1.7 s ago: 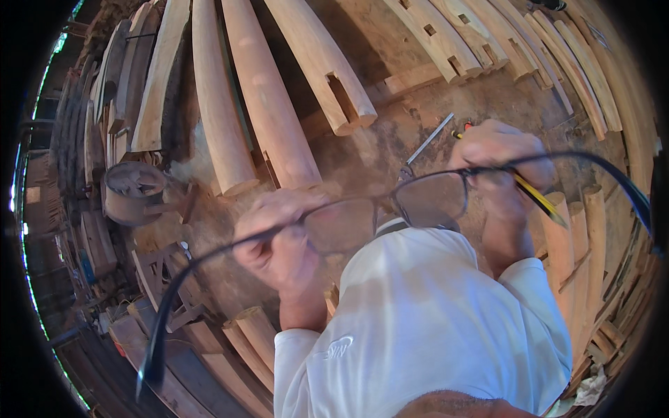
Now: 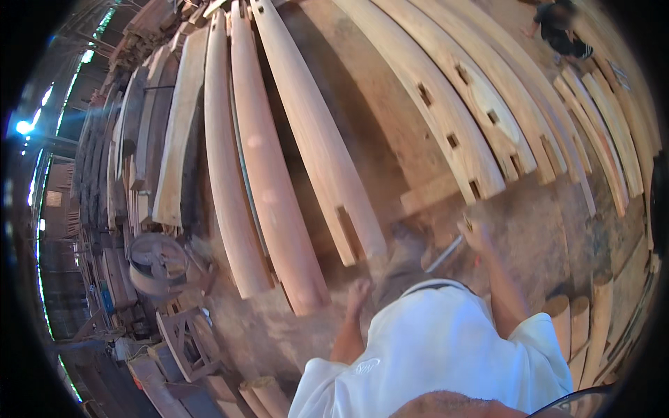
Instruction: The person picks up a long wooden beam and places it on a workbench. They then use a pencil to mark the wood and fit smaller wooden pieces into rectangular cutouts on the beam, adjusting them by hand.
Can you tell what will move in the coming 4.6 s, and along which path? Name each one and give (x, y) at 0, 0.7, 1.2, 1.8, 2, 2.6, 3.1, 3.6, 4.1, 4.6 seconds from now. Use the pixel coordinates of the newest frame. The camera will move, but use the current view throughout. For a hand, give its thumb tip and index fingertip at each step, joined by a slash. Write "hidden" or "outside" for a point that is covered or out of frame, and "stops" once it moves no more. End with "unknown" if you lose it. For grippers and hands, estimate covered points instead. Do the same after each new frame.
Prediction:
yellow and black pencil: (467, 223) (441, 156) (409, 59) (399, 45) (381, 40) outside outside outside outside outside
left hand: (366, 280)/(363, 278) (338, 189)/(340, 192) (344, 133)/(344, 142) (305, 62)/(305, 69) (293, 42)/(293, 48) (289, 21)/(291, 27) (260, 4)/(261, 8) outside outside outside
right hand: (459, 223)/(463, 230) (438, 161)/(443, 167) (404, 60)/(409, 66) (394, 47)/(398, 52) (377, 40)/(380, 45) outside outside outside outside outside

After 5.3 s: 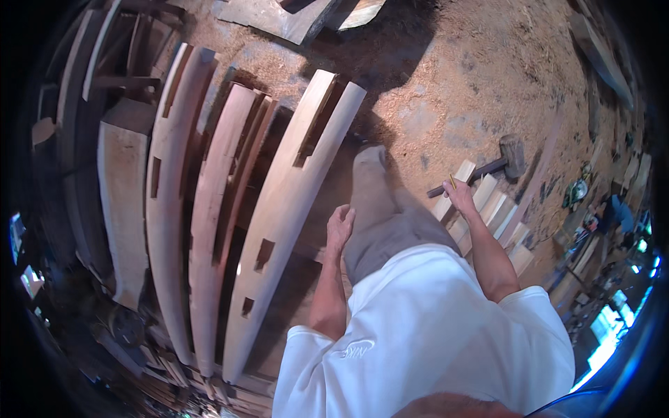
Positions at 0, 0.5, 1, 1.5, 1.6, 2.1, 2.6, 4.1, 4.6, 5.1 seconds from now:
yellow and black pencil: (453, 183) (374, 74) hidden hidden hidden hidden hidden (346, 73) (348, 73) (353, 63)
curved brown wooden plank: hidden hidden hidden hidden hidden hidden (400, 73) (328, 123) (331, 121) (334, 116)
left hand: (352, 208)/(347, 204) (391, 166)/(373, 165) (397, 176)/(385, 177) (399, 176)/(386, 177) (400, 175)/(387, 176) (404, 171)/(392, 174) (403, 151)/(389, 155) (317, 151)/(310, 160) (315, 148)/(313, 160) (316, 151)/(319, 159)
right hand: (444, 180)/(446, 187) (370, 78)/(375, 79) (337, 82)/(340, 80) (345, 83)/(339, 81) (346, 81)/(339, 78) (349, 76)/(346, 74) (417, 44)/(419, 45) (357, 82)/(330, 83) (356, 83)/(333, 83) (350, 78)/(346, 66)

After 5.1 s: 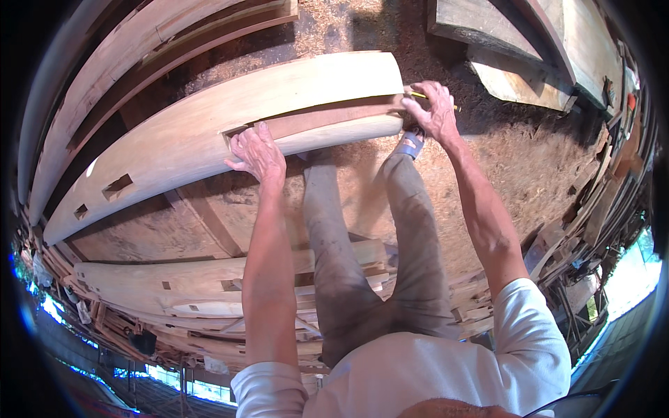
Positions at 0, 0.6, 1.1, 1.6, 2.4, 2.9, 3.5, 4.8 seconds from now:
yellow and black pencil: (426, 97) (398, 90) (379, 80) (393, 86) (419, 98) (446, 108) (435, 109) (424, 106)
curved brown wooden plank: (332, 115) (323, 115) (302, 122) (320, 129) (336, 117) (357, 114) (337, 114) (347, 113)
left hand: (267, 125)/(260, 135) (254, 133)/(246, 133) (242, 145)/(238, 146) (282, 157)/(274, 155) (271, 136)/(261, 136) (267, 132)/(262, 135) (255, 130)/(244, 131) (267, 118)/(244, 126)
right hand: (402, 104)/(413, 85) (388, 92)/(390, 95) (374, 97)/(377, 102) (380, 93)/(381, 97) (406, 91)/(402, 91) (434, 96)/(428, 99) (420, 95)/(414, 97) (409, 93)/(401, 97)

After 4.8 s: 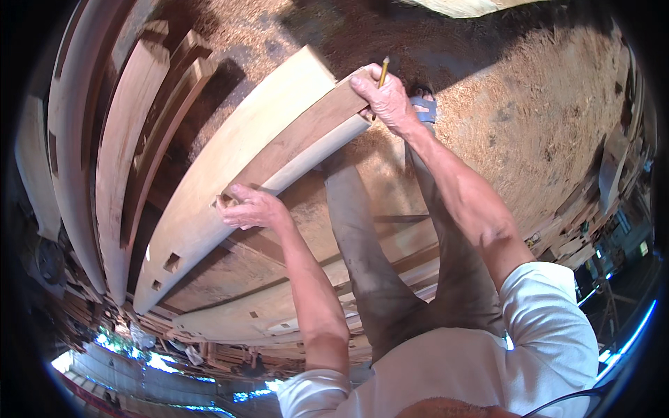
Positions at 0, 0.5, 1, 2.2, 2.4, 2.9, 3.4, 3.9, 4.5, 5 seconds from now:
yellow and black pencil: (382, 78) (369, 75) (368, 77) (438, 103) (451, 101) (413, 104) (407, 111) (422, 97) (463, 119) (475, 85)
curved brown wooden plank: (301, 135) (323, 117) (321, 120) (315, 131) (315, 133) (319, 125) (321, 125) (309, 132) (294, 141) (296, 143)
left hand: (236, 179)/(228, 190) (354, 66)/(350, 67) (345, 63)/(350, 69) (366, 100)/(325, 76) (360, 104)/(318, 79) (329, 94)/(320, 74) (349, 91)/(337, 70) (343, 92)/(329, 71) (335, 95)/(314, 72) (329, 97)/(313, 78)
right hand: (351, 76)/(352, 83) (349, 74)/(344, 76) (350, 70)/(337, 71) (437, 109)/(440, 109) (444, 104)/(447, 102) (406, 107)/(405, 99) (407, 112)/(405, 104) (419, 103)/(415, 101) (458, 115)/(455, 113) (469, 87)/(465, 81)

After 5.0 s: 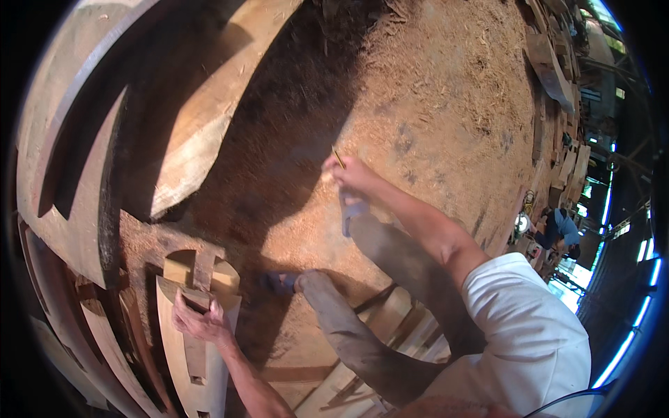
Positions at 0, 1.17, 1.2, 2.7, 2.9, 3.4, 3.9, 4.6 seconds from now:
yellow and black pencil: (339, 159) (318, 194) (317, 197) (360, 149) (398, 139) (422, 116) (413, 89) (396, 42)
curved brown wooden plank: (194, 343) (190, 336) (189, 335) (176, 318) (177, 313) hidden hidden (185, 307)
left hand: (201, 289)/(176, 289) (212, 281)/(178, 279) (211, 283)/(178, 280) (175, 301)/(158, 302) (180, 300)/(161, 301) (195, 296)/(175, 299) (193, 279)/(173, 285) (181, 283)/(159, 291)
right hand: (330, 169)/(328, 161) (320, 200)/(319, 198) (322, 201)/(319, 198) (356, 152)/(360, 153) (389, 140)/(390, 140) (418, 120)/(422, 118) (410, 90)/(414, 88) (388, 43)/(392, 39)

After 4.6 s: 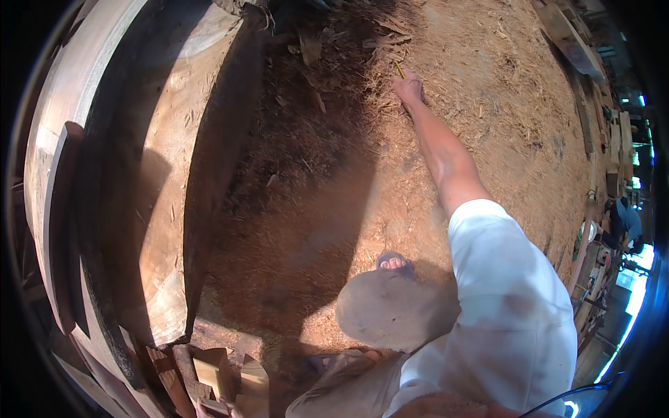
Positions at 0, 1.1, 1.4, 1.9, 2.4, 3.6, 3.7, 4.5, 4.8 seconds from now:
yellow and black pencil: (400, 71) (321, 104) (332, 93) (317, 108) (324, 120) (295, 172) (288, 189) hidden hidden
curved brown wooden plank: (215, 409) (217, 416) (218, 416) outside outside outside outside outside outside
thin flat wood scrap: hidden (291, 153) (291, 153) (291, 153) (291, 153) (276, 203) (262, 211) (186, 382) (189, 416)
left hand: (211, 388)/(189, 395) (212, 402)/(193, 412) (222, 401)/(200, 412) (218, 405)/(199, 404) (223, 404)/(202, 404) (235, 397)/(207, 398) (236, 396)/(207, 397) (224, 381)/(202, 387) (218, 381)/(205, 384)
right hand: (392, 76)/(396, 69) (327, 107)/(318, 97) (331, 104)/(322, 92) (314, 113)/(311, 103) (317, 129)/(318, 119) (291, 190)/(294, 190) (279, 211)/(285, 214) (186, 369)/(180, 366) (183, 406)/(176, 406)

